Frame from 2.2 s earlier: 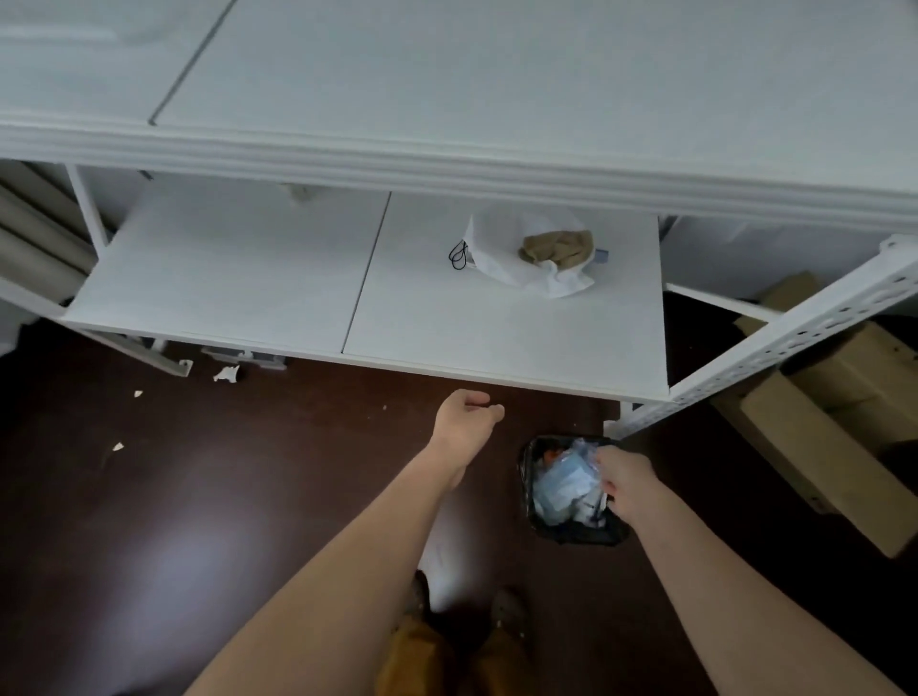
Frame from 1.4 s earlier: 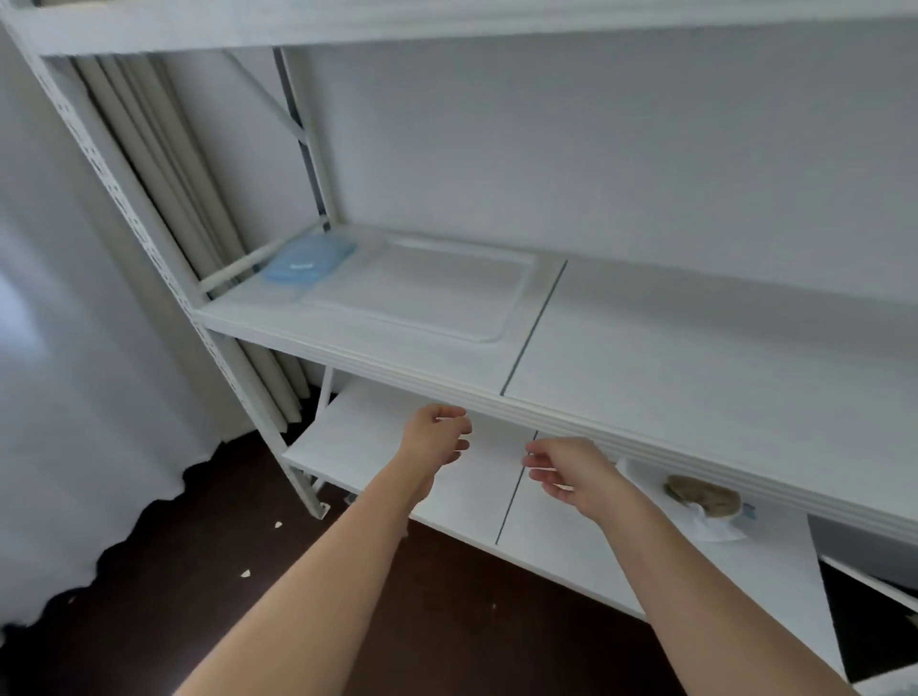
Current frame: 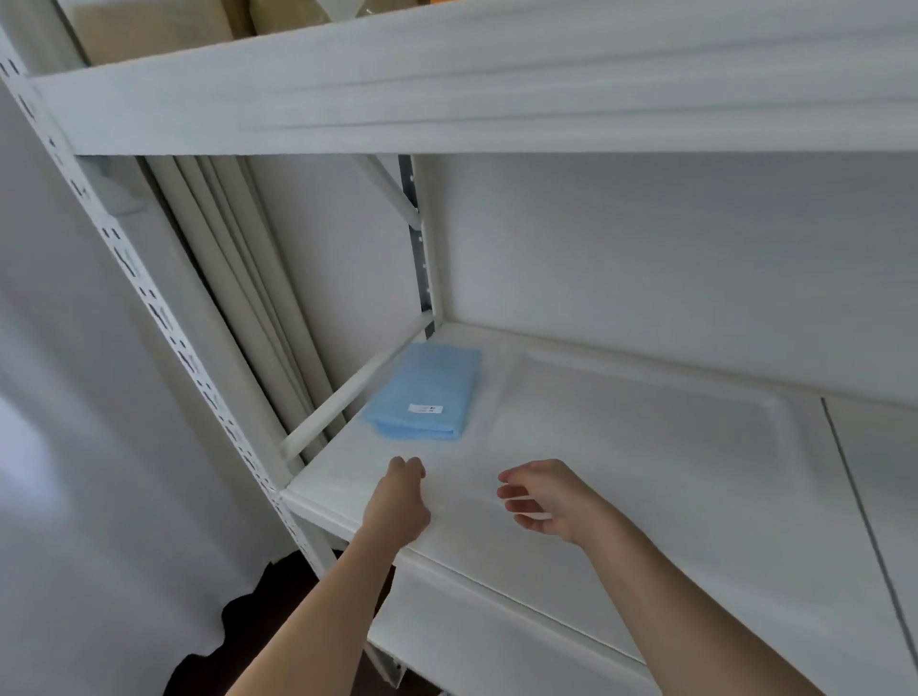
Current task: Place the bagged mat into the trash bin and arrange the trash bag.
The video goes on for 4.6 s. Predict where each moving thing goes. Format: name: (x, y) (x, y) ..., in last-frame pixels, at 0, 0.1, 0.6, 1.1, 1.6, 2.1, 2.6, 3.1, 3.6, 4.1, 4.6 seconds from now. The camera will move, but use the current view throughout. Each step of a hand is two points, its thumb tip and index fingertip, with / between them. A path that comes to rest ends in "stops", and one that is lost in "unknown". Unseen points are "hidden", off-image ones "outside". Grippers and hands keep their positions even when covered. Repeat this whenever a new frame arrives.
folded light blue mat: (426, 390) (426, 390) (424, 367) (452, 398) (458, 400) (455, 400) (454, 402) (454, 404) stops
clear plastic zip bag: (422, 412) (422, 412) (447, 368) (475, 460) (501, 460) (502, 473) (494, 472) (501, 465) stops
left hand: (424, 506)/(423, 471) (427, 495)/(427, 466) (444, 398)/(444, 404) (522, 414)/(515, 429) (559, 428)/(549, 418) (560, 444)/(541, 417) (525, 435)/(541, 437) (552, 409)/(545, 421) (539, 414)/(544, 428) (544, 401)/(552, 408) (539, 437)/(542, 435)
right hand: (504, 480)/(500, 482) (485, 478)/(482, 480) (494, 435)/(494, 436) (526, 390)/(522, 410) (556, 419)/(550, 421) (544, 421)/(549, 437) (537, 420)/(545, 443) (556, 414)/(552, 426) (572, 424)/(567, 425) (551, 411)/(557, 431) (554, 440)/(550, 444)

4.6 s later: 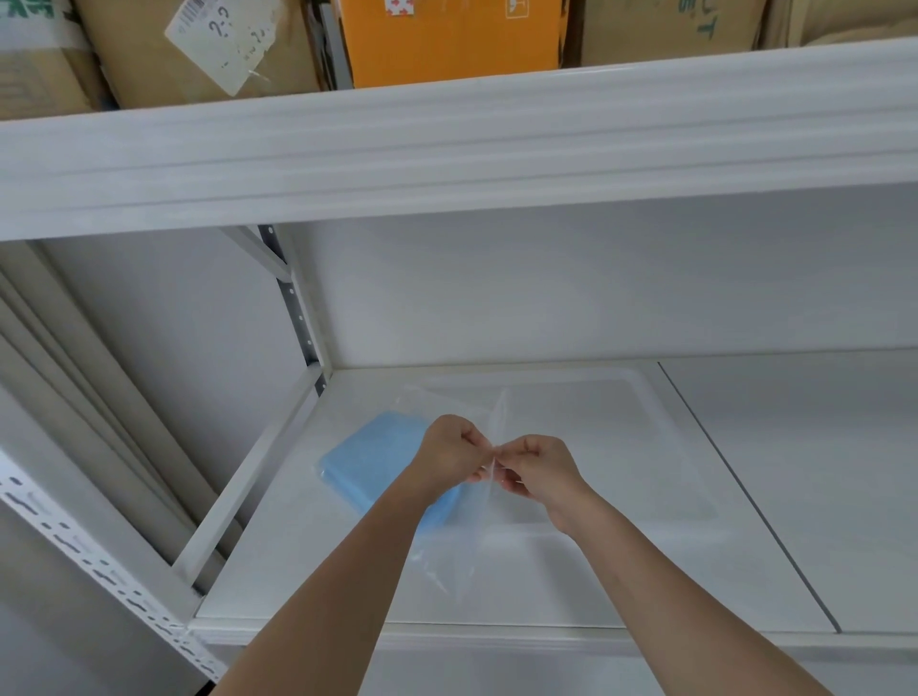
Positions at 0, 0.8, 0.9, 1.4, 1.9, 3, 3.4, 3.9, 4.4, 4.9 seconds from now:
folded light blue mat: (382, 461) (385, 461) (385, 460) (387, 460) (391, 455) (394, 454) (392, 454) (397, 453) (406, 459) (405, 454)
clear plastic zip bag: (448, 499) (452, 491) (450, 497) (448, 498) (451, 491) (435, 434) (420, 437) (451, 430) (450, 462) (443, 465)
left hand: (484, 459)/(487, 456) (478, 437)/(479, 433) (488, 449)/(488, 451) (481, 457)/(486, 455) (494, 444)/(490, 452) (495, 468)/(499, 477) (479, 445)/(473, 449) (504, 456)/(502, 465) (387, 466)/(351, 485) (391, 464)/(393, 454)
right hand: (497, 457)/(496, 462) (489, 453)/(494, 468) (498, 459)/(500, 468) (514, 463)/(514, 464) (498, 460)/(504, 469) (499, 474)/(505, 478) (517, 472)/(527, 478) (510, 493)/(514, 480) (492, 486)/(486, 474) (461, 453)/(491, 462)

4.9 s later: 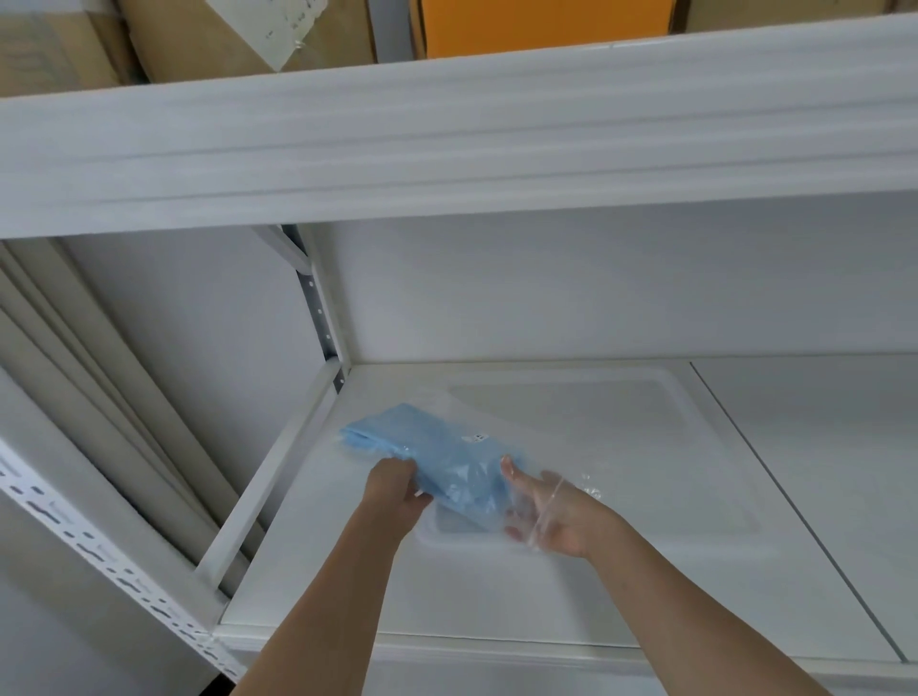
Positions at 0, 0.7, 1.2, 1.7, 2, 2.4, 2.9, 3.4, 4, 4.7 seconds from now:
folded light blue mat: (435, 459) (502, 433) (651, 455) (801, 458) (829, 472) (830, 480) (852, 480) stops
clear plastic zip bag: (473, 471) (531, 477) (615, 468) (620, 477) (640, 480) (714, 478) outside outside outside outside
left hand: (419, 468)/(420, 457) (409, 421)/(454, 424) (509, 418)/(521, 424) (568, 463)/(565, 442) (587, 472)/(591, 453) (680, 455)/(704, 441) outside outside outside outside
right hand: (496, 460)/(521, 467) (552, 475)/(543, 444) (765, 498)/(728, 459) (915, 518)/(891, 488) (892, 487)/(874, 493) outside outside outside outside outside

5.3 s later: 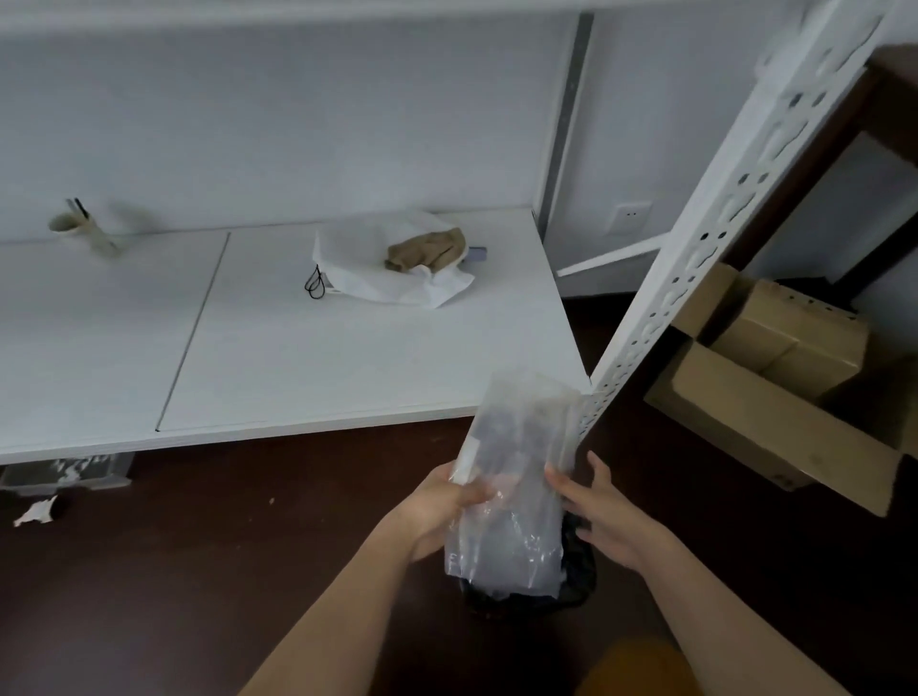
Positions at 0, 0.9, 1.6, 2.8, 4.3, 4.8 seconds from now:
clear plastic zip bag: (514, 485) (515, 551) (510, 568) stops
black drawstring trash bag: (531, 600) (531, 600) (531, 600) (512, 613) (498, 628) (491, 585)
left hand: (501, 495)/(505, 473) (498, 538)/(497, 510) (469, 511)/(463, 513) (448, 575)/(449, 582) (452, 575)/(456, 560) (419, 531)/(416, 520)
right hand: (537, 470)/(585, 448) (530, 546)/(515, 516) (563, 509)/(561, 492) (585, 587)/(576, 579) (558, 607)/(560, 589) (570, 538)/(570, 531)

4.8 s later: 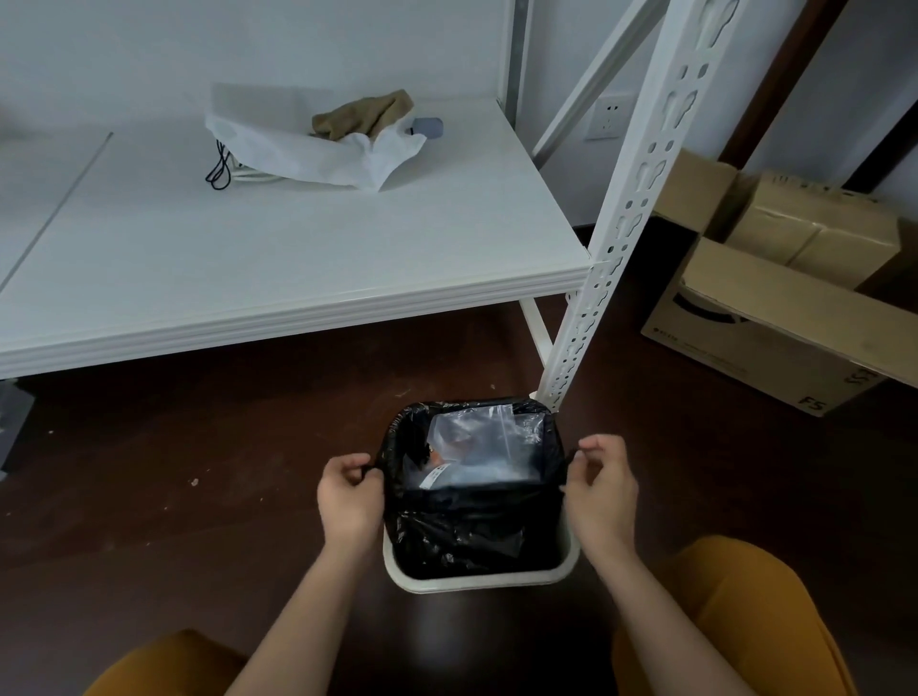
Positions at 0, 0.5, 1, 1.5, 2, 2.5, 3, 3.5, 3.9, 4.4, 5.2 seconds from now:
clear plastic zip bag: (480, 449) (486, 448) (481, 456) (475, 469) (476, 478) (475, 478) (482, 471) (490, 448) hidden hidden hidden
black drawstring trash bag: (473, 517) (477, 523) (472, 525) (474, 541) (476, 551) (474, 552) (479, 540) (487, 517) (485, 524) (486, 508) (489, 505)
left hand: (370, 471)/(366, 458) (387, 453)/(403, 467) (380, 407)/(381, 403) (367, 412)/(365, 406) (344, 437)/(336, 428) (346, 449)/(343, 456) (369, 401)/(374, 412) (465, 352)/(476, 349) (525, 423)/(517, 330) (497, 364)/(518, 385) (480, 386)/(492, 382)
right hand: (581, 456)/(580, 446) (546, 436)/(544, 457) (550, 403)/(549, 390) (579, 393)/(574, 372) (595, 399)/(596, 383) (598, 472)/(611, 476) (574, 417)/(579, 430) (514, 332)/(509, 354) (486, 335)/(480, 344) (519, 325)/(504, 311) (527, 385)/(523, 377)

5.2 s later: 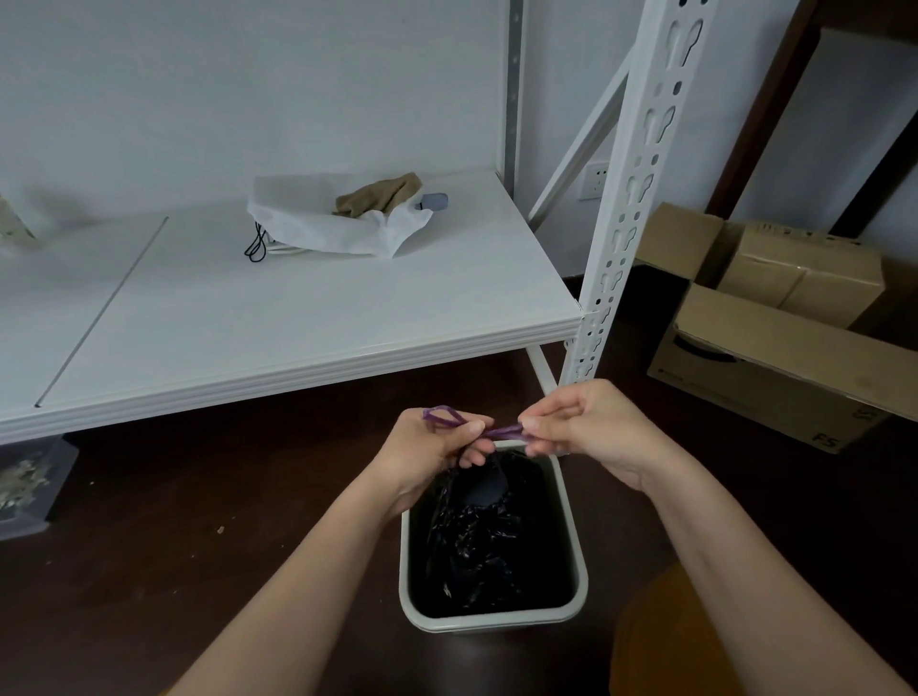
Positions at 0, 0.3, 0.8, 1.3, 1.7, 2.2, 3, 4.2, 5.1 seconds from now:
left hand: (481, 429)/(492, 425) (480, 451)/(481, 441) (462, 443)/(474, 439) (438, 457)/(433, 467) (410, 499)/(412, 514) (452, 442)/(458, 465) (505, 471)/(504, 456) (485, 456)/(493, 471) (468, 487)/(464, 479)
right hand: (521, 426)/(518, 419) (493, 474)/(487, 479) (477, 403)/(461, 448) (537, 420)/(524, 429) (560, 437)/(548, 448) (552, 430)/(541, 444) (525, 390)/(510, 409) (497, 473)/(507, 468) (492, 480)/(480, 477)

